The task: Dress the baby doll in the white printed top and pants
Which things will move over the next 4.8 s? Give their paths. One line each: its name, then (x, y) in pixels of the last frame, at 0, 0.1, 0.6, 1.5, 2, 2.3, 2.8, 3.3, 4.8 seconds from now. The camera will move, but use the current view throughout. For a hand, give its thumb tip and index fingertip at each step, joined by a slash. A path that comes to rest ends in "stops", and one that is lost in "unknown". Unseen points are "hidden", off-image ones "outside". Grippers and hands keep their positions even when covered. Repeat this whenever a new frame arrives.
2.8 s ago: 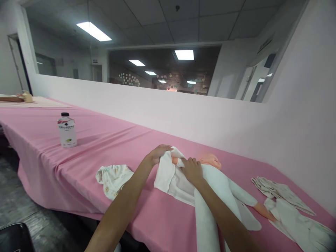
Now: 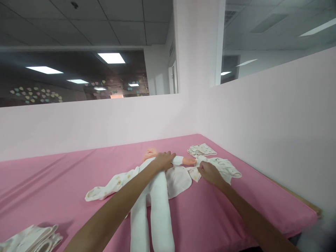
baby doll: (152, 183) (150, 183) (150, 185) (150, 188) (149, 188) (149, 188) (150, 188) (152, 188) (156, 189)
left hand: (170, 164)/(174, 158) (171, 165)/(173, 158) (174, 167)/(171, 160) (186, 161)/(186, 152) (185, 160)/(184, 155) (182, 163)/(182, 161) (182, 166)/(181, 166) (184, 166)/(183, 166) (146, 171)/(144, 162)
right hand: (200, 167)/(202, 171) (205, 160)/(206, 163) (206, 163)/(206, 164) (176, 167)/(176, 164) (183, 161)/(184, 158) unknown

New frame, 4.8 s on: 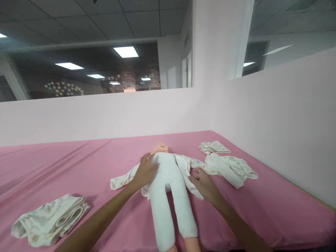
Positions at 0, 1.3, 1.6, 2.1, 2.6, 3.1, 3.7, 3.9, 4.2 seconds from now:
white printed top: (183, 168) (162, 176) (162, 174) stops
left hand: (158, 162)/(156, 154) (157, 156)/(157, 157) (157, 152)/(157, 154) stops
right hand: (190, 176)/(190, 172) (169, 155)/(169, 155) unknown

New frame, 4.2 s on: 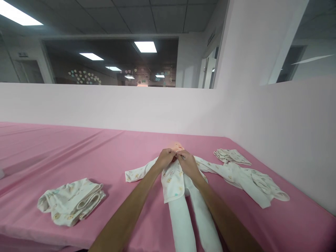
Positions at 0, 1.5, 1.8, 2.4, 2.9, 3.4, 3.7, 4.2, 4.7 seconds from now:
left hand: (175, 153)/(176, 157) (175, 156)/(175, 155) (175, 156)/(176, 156) (175, 156)/(176, 158) (178, 163)/(177, 165) (177, 161)/(177, 162) (178, 160)/(179, 164) (177, 161)/(178, 166) (178, 158)/(178, 164)
right hand: (179, 155)/(175, 159) (197, 160)/(194, 161) unknown

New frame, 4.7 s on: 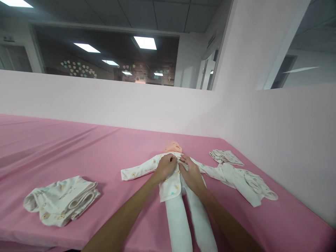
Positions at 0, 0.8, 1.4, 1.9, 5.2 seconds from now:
white printed top: (178, 172) (181, 165) (180, 163) (179, 164) (187, 157)
white printed pants: (62, 200) (62, 200) (62, 200) (62, 200) (100, 191)
left hand: (175, 157)/(175, 163) (173, 176)/(175, 179) (177, 167)/(176, 174) (175, 169)/(174, 175) (100, 173)/(96, 179)
right hand: (181, 163)/(178, 157) (193, 175)/(189, 177) (186, 164)/(182, 163) (184, 173)/(178, 170) (153, 197)/(153, 177)

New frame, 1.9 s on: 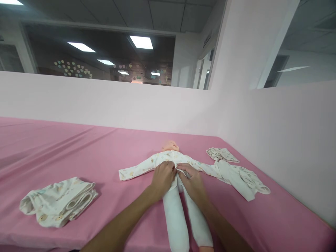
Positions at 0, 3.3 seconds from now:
white printed top: (175, 162) (183, 156)
white printed pants: (59, 201) (99, 192)
left hand: (172, 168)/(172, 173) (98, 173)/(94, 179)
right hand: (181, 171)/(176, 169) (151, 195)/(150, 175)

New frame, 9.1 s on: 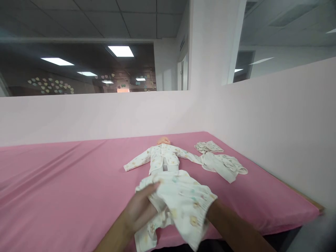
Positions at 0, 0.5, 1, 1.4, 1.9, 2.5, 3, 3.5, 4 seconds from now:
white printed pants: (176, 206) (169, 211) (164, 227) (135, 240) (141, 233) (147, 224) (145, 224) (152, 204) (151, 194)
left hand: (160, 184)/(172, 184) (170, 202)/(177, 199) (157, 210)/(157, 223) (126, 215)/(125, 219) (129, 207)/(130, 205) (135, 197)/(139, 193) (140, 192)/(149, 189) (140, 198)/(150, 188) (145, 210)/(147, 206)

